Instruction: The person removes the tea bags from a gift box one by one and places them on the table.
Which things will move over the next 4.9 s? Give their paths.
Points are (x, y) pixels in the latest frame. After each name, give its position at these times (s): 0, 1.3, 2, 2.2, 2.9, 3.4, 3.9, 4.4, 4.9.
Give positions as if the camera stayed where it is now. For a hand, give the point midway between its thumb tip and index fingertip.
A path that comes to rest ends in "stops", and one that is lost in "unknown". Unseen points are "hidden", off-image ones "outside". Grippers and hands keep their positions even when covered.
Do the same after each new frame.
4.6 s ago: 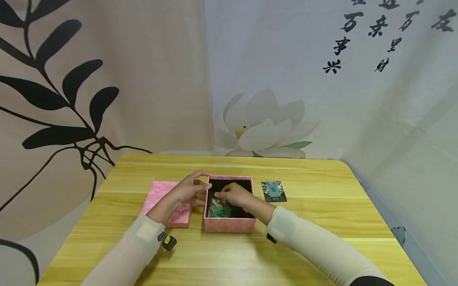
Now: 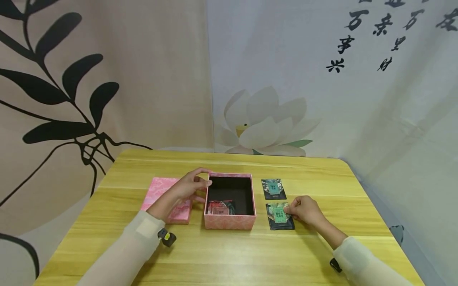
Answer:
right hand: (283, 211) (260, 180) (239, 173) (233, 175) (222, 181) (219, 185) (213, 208) (213, 201) (213, 193)

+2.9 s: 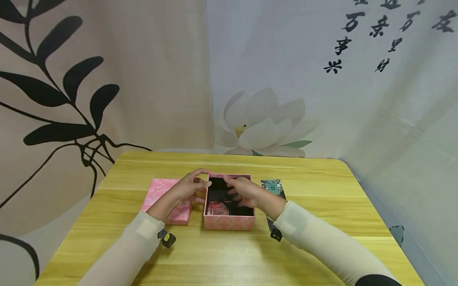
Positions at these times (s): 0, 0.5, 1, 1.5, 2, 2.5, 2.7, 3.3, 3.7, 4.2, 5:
pink and black tea bag packet: (220, 209) (220, 209) (216, 209) (219, 202) (219, 200) (222, 197) (227, 194) (242, 192) (262, 198) (281, 228) (288, 249)
right hand: (221, 181) (218, 186) (212, 208) (212, 201) (212, 194) (218, 190) (224, 187) (242, 181) (264, 187) (280, 213) (285, 233)

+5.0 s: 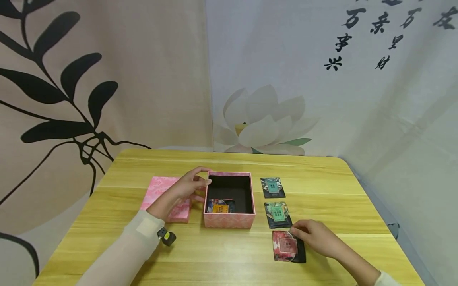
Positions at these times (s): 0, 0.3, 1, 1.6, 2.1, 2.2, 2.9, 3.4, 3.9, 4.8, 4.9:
orange-label dark tea bag packet: (220, 207) (220, 207) (220, 207) (220, 207) (220, 207) (220, 207) (218, 207) (216, 206) (219, 201) (241, 179) (247, 177)
right hand: (285, 231) (284, 217) (255, 181) (226, 177) (219, 179) (218, 179) (215, 189) (210, 202) (212, 193) (240, 172) (247, 169)

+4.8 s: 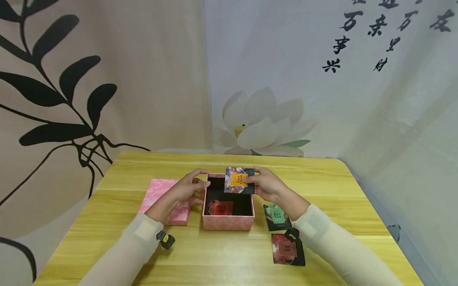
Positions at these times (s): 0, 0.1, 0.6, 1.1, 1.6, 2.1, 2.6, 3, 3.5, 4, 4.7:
orange-label dark tea bag packet: (240, 180) (246, 178) (276, 177) (297, 179) (301, 188) stops
right hand: (239, 174) (247, 171) (278, 168) (297, 172) (302, 184) (303, 186) (289, 178) (269, 175) (250, 168) (229, 174) (220, 178)

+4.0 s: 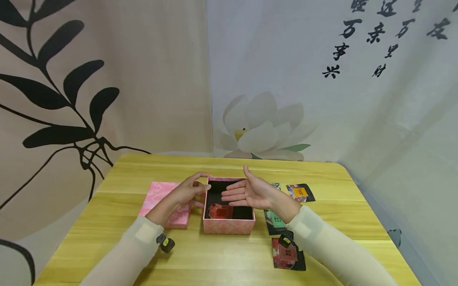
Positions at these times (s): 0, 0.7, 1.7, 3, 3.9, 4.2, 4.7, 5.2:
red tea bag packet: (220, 211) (220, 211) (217, 207) (221, 198) (236, 192) (253, 187) (272, 189) (292, 194)
right hand: (230, 177) (221, 181) (216, 193) (219, 196) (234, 185) (251, 180) (272, 182) (292, 186)

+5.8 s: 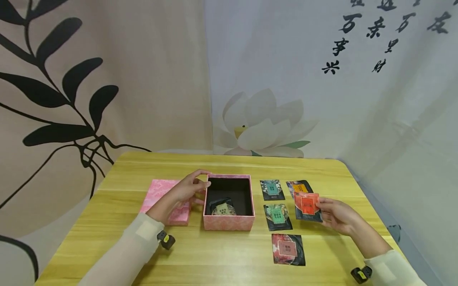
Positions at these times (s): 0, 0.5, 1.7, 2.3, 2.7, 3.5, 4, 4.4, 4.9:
red tea bag packet: (308, 207) (309, 213) (308, 217) stops
right hand: (310, 201) (312, 210) (305, 196) (275, 186) (254, 180) (216, 183) (214, 184) (212, 187) (217, 188)

